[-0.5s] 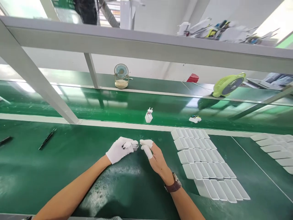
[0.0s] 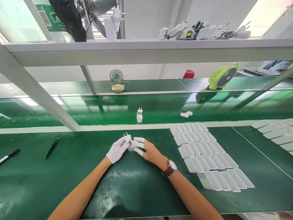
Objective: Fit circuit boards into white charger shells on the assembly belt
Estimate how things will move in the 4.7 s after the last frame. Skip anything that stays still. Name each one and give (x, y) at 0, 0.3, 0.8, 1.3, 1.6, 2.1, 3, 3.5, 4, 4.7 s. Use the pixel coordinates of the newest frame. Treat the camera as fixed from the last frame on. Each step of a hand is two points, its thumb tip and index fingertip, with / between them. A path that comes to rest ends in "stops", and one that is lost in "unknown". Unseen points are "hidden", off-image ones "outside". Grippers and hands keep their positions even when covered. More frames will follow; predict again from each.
left hand: (129, 142)/(131, 137) (128, 140)/(131, 137) (131, 150)/(126, 132) (133, 155)/(127, 132) (132, 151)/(129, 134) (130, 146)/(130, 137) (130, 145)/(128, 135) (130, 146)/(128, 137) (141, 143)/(141, 137) (119, 123)/(114, 116)
right hand: (136, 148)/(131, 142) (137, 150)/(131, 144) (137, 148)/(131, 143) (138, 147)/(132, 141) (136, 148)/(133, 145) (136, 148)/(135, 145) (136, 149)/(134, 142) (137, 150)/(135, 144) (136, 149)/(137, 145) (141, 148)/(137, 140)

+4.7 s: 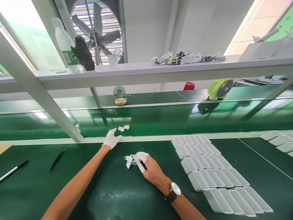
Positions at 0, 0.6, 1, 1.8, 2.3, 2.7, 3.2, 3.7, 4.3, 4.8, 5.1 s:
white charger shell: (135, 160) (131, 154) (124, 164) (122, 156) (110, 156) (108, 154) (115, 154) (109, 128) (135, 136) stops
circuit board with plug cap: (126, 127) (121, 126) (149, 148) (151, 154) stops
white charger shell: (212, 201) (212, 201) (212, 201) (212, 201) (212, 201) (212, 201) (212, 201) hidden hidden (194, 185) (137, 140)
left hand: (120, 135)/(116, 128) (122, 127)/(120, 124) (147, 153)/(151, 142) (126, 165)/(128, 145) (134, 171)/(128, 149) (135, 167)/(130, 151) (132, 166)/(130, 155) (115, 129)/(112, 127) (159, 151)/(160, 149) (193, 190)/(188, 192) (136, 145)/(135, 146)
right hand: (140, 161)/(136, 152) (141, 162)/(135, 153) (136, 165)/(131, 156) (135, 162)/(129, 155) (134, 157)/(129, 156) (133, 158)/(127, 160) (133, 163)/(129, 157) (135, 169)/(129, 165) (130, 177)/(134, 177) unknown

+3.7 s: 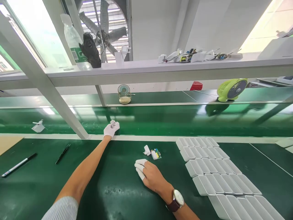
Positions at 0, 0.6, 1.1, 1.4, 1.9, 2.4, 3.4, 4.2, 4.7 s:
white charger shell: (114, 126) (55, 123) stops
circuit board with plug cap: (155, 154) (155, 154) (155, 154) (154, 153) (152, 151) (147, 155) (141, 158) (138, 162) (138, 163)
white charger shell: hidden hidden (200, 190) (142, 139) (130, 153) (130, 155) (134, 159) (134, 163) (134, 164)
left hand: (119, 127)/(117, 125) (164, 153)/(165, 151) (199, 195)/(194, 197) (141, 145)/(139, 146) (132, 155)/(130, 157) (133, 164)/(127, 145) (134, 162)/(133, 154) (135, 163)/(134, 161) (135, 164)/(134, 161)
right hand: (139, 169)/(133, 164) (133, 176)/(137, 176) unknown

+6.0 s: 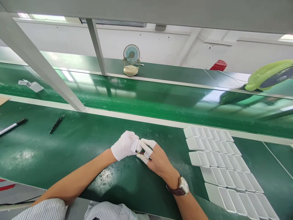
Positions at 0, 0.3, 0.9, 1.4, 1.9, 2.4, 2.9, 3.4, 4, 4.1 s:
white charger shell: (136, 146) (136, 143) (129, 143) (134, 145) (133, 143) (133, 140) (131, 142) (137, 143) (139, 155) (138, 154)
left hand: (139, 146)/(138, 142) (140, 147)/(139, 141) (134, 143)/(133, 132) (135, 144)/(134, 132) (132, 139)/(128, 139) (131, 138)/(129, 139) (130, 138)/(129, 138) (132, 141)/(130, 125) (141, 150)/(139, 136) (141, 150)/(139, 136)
right hand: (139, 154)/(137, 140) (149, 146)/(144, 136) (138, 149)/(133, 142) (139, 146)/(133, 142) (138, 146)/(136, 139) (138, 148)/(138, 139) (137, 148)/(134, 140) (140, 146)/(134, 140) (144, 141)/(137, 139) (144, 140)/(137, 140)

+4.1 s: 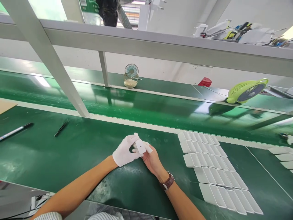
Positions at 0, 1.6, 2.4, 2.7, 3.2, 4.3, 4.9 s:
white charger shell: (141, 147) (128, 110) stops
white charger shell: (201, 175) (201, 175) (194, 162) (156, 133) (137, 136) stops
left hand: (140, 151)/(139, 137) (124, 113)/(120, 114) (193, 173)/(189, 166) (154, 134)/(149, 135) (136, 136)/(136, 130) (137, 140)/(141, 133) (134, 130)/(134, 125)
right hand: (144, 142)/(137, 142) (134, 157)/(135, 152) (136, 156)/(136, 153) (133, 159)/(136, 151) (144, 145)/(145, 138) (143, 139)/(140, 136) (149, 131)/(150, 129)

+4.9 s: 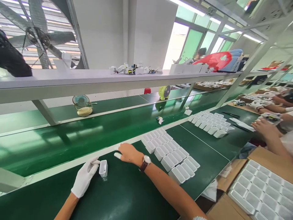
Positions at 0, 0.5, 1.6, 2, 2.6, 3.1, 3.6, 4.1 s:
white charger shell: (103, 169) (103, 169) (104, 169) (100, 175) (101, 179) stops
circuit board with plug cap: (160, 120) (155, 121) (105, 149) (103, 169) (100, 174) stops
left hand: (97, 163)/(98, 156) (94, 160)/(97, 155) (107, 178)/(106, 162) (103, 183)/(102, 166) (104, 182)/(102, 167) stops
right hand: (115, 154)/(116, 150) (154, 121)/(156, 120) (114, 151)/(112, 139) (117, 169)/(112, 156) (116, 178)/(108, 166) stops

